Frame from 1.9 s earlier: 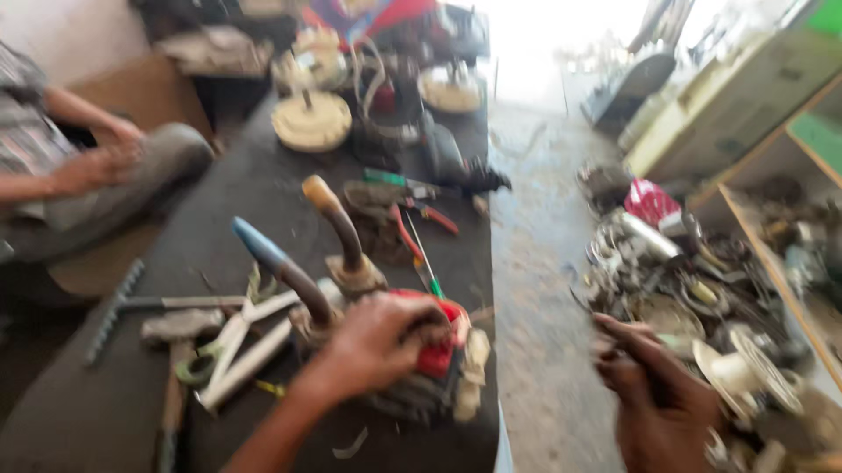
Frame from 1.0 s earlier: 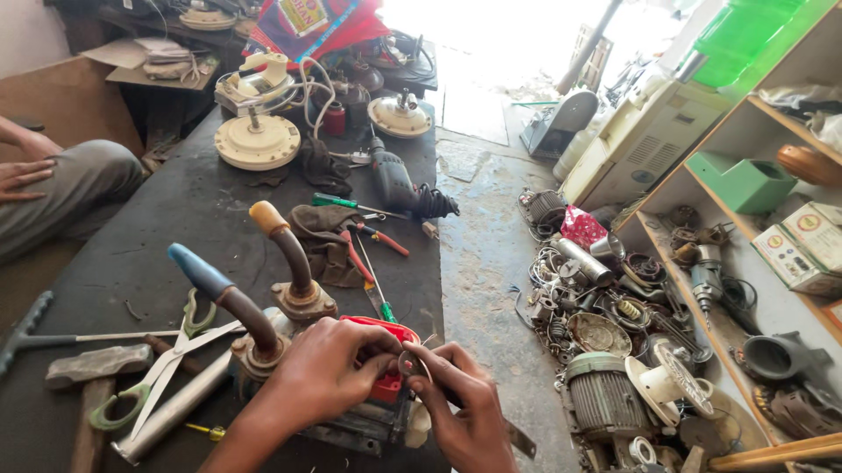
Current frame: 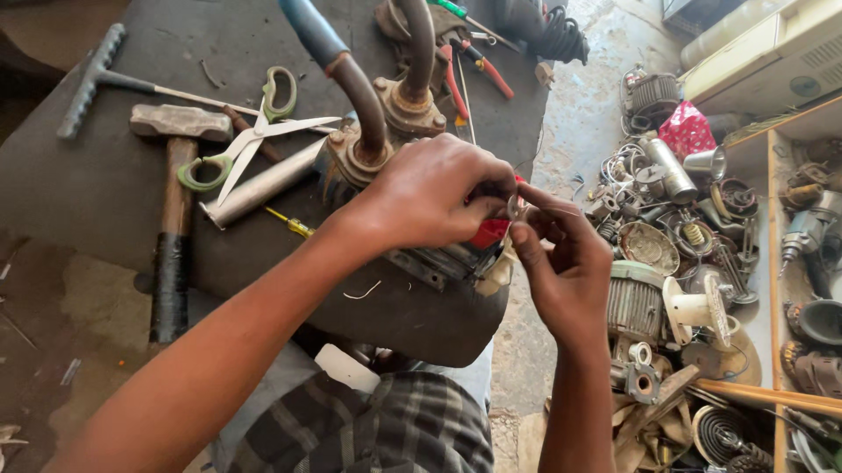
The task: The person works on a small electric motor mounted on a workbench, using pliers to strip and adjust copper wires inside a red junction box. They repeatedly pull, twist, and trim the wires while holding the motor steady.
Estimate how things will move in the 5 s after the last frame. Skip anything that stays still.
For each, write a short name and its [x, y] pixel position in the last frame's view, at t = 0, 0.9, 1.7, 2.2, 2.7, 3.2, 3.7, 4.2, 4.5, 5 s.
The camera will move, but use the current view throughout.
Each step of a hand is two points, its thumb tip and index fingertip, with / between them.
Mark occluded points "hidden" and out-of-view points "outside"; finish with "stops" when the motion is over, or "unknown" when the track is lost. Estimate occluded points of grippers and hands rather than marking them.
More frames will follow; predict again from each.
flat dark metal blade: [521, 218] [508, 211] [640, 278] [543, 197] [551, 217] [697, 277] [564, 235] [665, 306] [594, 270] [545, 246]
thin copper wires: [513, 204] [503, 199] [504, 202] [512, 207] [517, 217] [518, 218] [529, 221] [522, 203] [532, 181] [552, 199]
left hand: [492, 210]/[502, 191] [490, 202]/[490, 192] [488, 200]/[495, 187] [488, 213]/[512, 191] [493, 219]/[507, 203] [490, 213]/[501, 203] [501, 215]/[512, 202] [503, 205]/[506, 190] [527, 194]/[517, 168] [534, 193]/[536, 171]
right hand: [512, 233]/[526, 192] [502, 217]/[523, 189] [694, 224]/[667, 218] [507, 239]/[538, 192] [515, 242]/[563, 218] [588, 297]/[650, 264] [524, 256]/[571, 230] [621, 273]/[635, 271] [593, 270]/[576, 257] [529, 263]/[558, 223]

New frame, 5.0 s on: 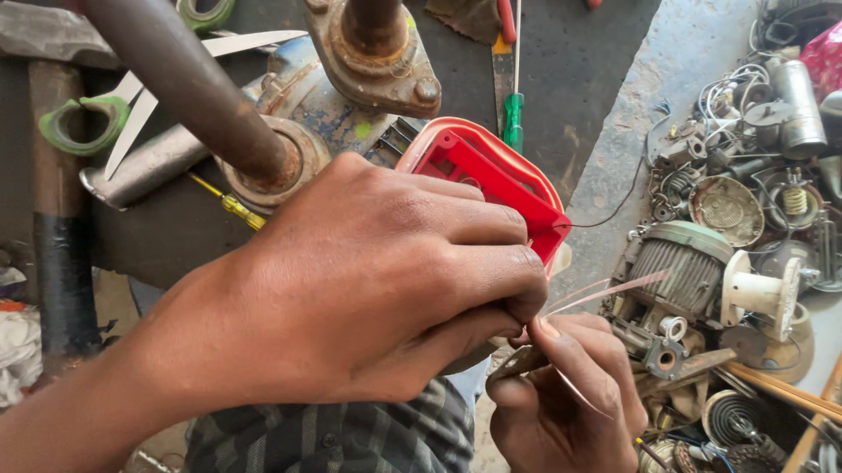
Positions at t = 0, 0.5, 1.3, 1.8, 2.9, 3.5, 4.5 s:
flat dark metal blade: [522, 361] [521, 386] [509, 410] [518, 415] outside outside outside
thin copper wires: [542, 317] [539, 335] [530, 345] [536, 364] [516, 411] [522, 427] [524, 409]
left hand: [501, 341]/[516, 298] [498, 325]/[516, 299] [498, 354]/[518, 319] [503, 362]/[517, 338] [487, 415]/[510, 381] [495, 428]/[514, 389] [490, 400]/[513, 373]
right hand: [495, 379]/[551, 329] [511, 390]/[547, 355] [474, 419]/[540, 408] [467, 427]/[578, 365] [478, 441]/[509, 370] outside outside

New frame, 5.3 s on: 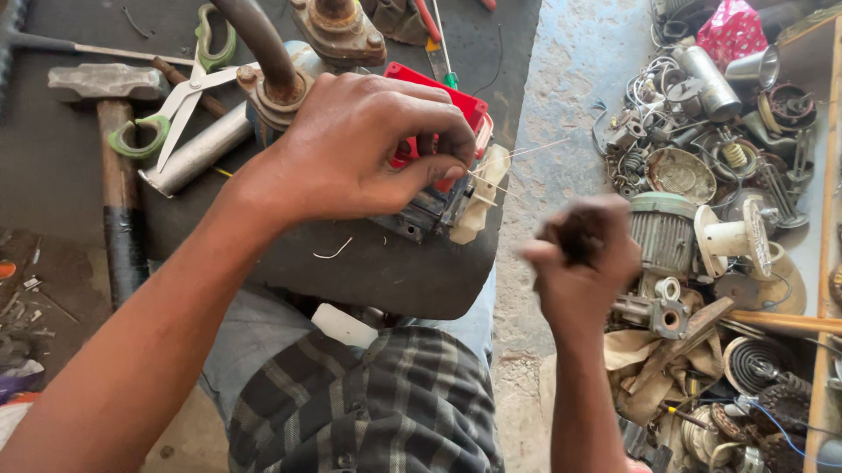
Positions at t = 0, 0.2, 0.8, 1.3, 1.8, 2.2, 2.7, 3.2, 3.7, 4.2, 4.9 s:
flat dark metal blade: [579, 236] [498, 174] [529, 242] [476, 197] [568, 278] [556, 182] [541, 226] [458, 296] [435, 297] [510, 261] [600, 272]
thin copper wires: [474, 175] [477, 176] [468, 175] [470, 179] [464, 178] [464, 171] [464, 166] [454, 171] [453, 173] [446, 168] [450, 163]
left hand: [454, 176]/[461, 152] [452, 176]/[460, 152] [449, 176]/[451, 154] [439, 179]/[450, 160] [439, 179]/[442, 168] [441, 181]/[446, 168] [441, 179]/[446, 164] [441, 176]/[438, 158] [435, 178]/[433, 158] [434, 175]/[424, 156] [434, 171]/[434, 153]
right hand: [532, 226]/[571, 223] [441, 198]/[492, 174] [540, 240]/[517, 232] [470, 210]/[493, 177] [617, 262]/[613, 230] [486, 223]/[495, 173] [535, 245]/[552, 189] [540, 220]/[524, 208] [510, 199]/[494, 246] [515, 216]/[541, 221] [609, 236]/[592, 251]

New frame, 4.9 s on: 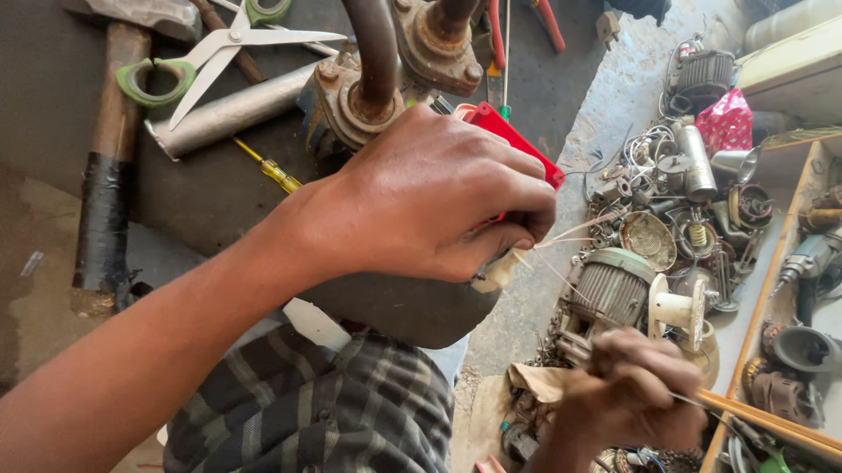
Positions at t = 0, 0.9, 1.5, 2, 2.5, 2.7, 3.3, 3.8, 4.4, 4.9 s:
flat dark metal blade: [631, 374] [490, 328] [479, 350] [554, 361] [629, 306] [583, 324] [500, 277] [522, 317] [557, 391] [567, 396]
thin copper wires: [537, 247] [534, 243] [529, 246] [533, 246] [524, 242] [530, 244] [527, 251] [529, 258] [598, 259] [526, 225]
left hand: [516, 249]/[521, 230] [505, 238]/[508, 223] [506, 239]/[510, 227] [506, 245]/[509, 230] [510, 242]/[515, 231] [505, 242]/[512, 233] [506, 239]/[517, 226] [514, 250]/[530, 228] [593, 288]/[600, 272] [510, 174]/[503, 170]
right hand: [655, 346]/[623, 346] [544, 270]/[545, 254] [539, 334]/[552, 270] [603, 333]/[593, 315] [509, 243]/[558, 252] [520, 298]/[565, 317] [486, 278]/[551, 250] [527, 313]/[545, 293] [578, 389]/[551, 363] [585, 389]/[564, 367]

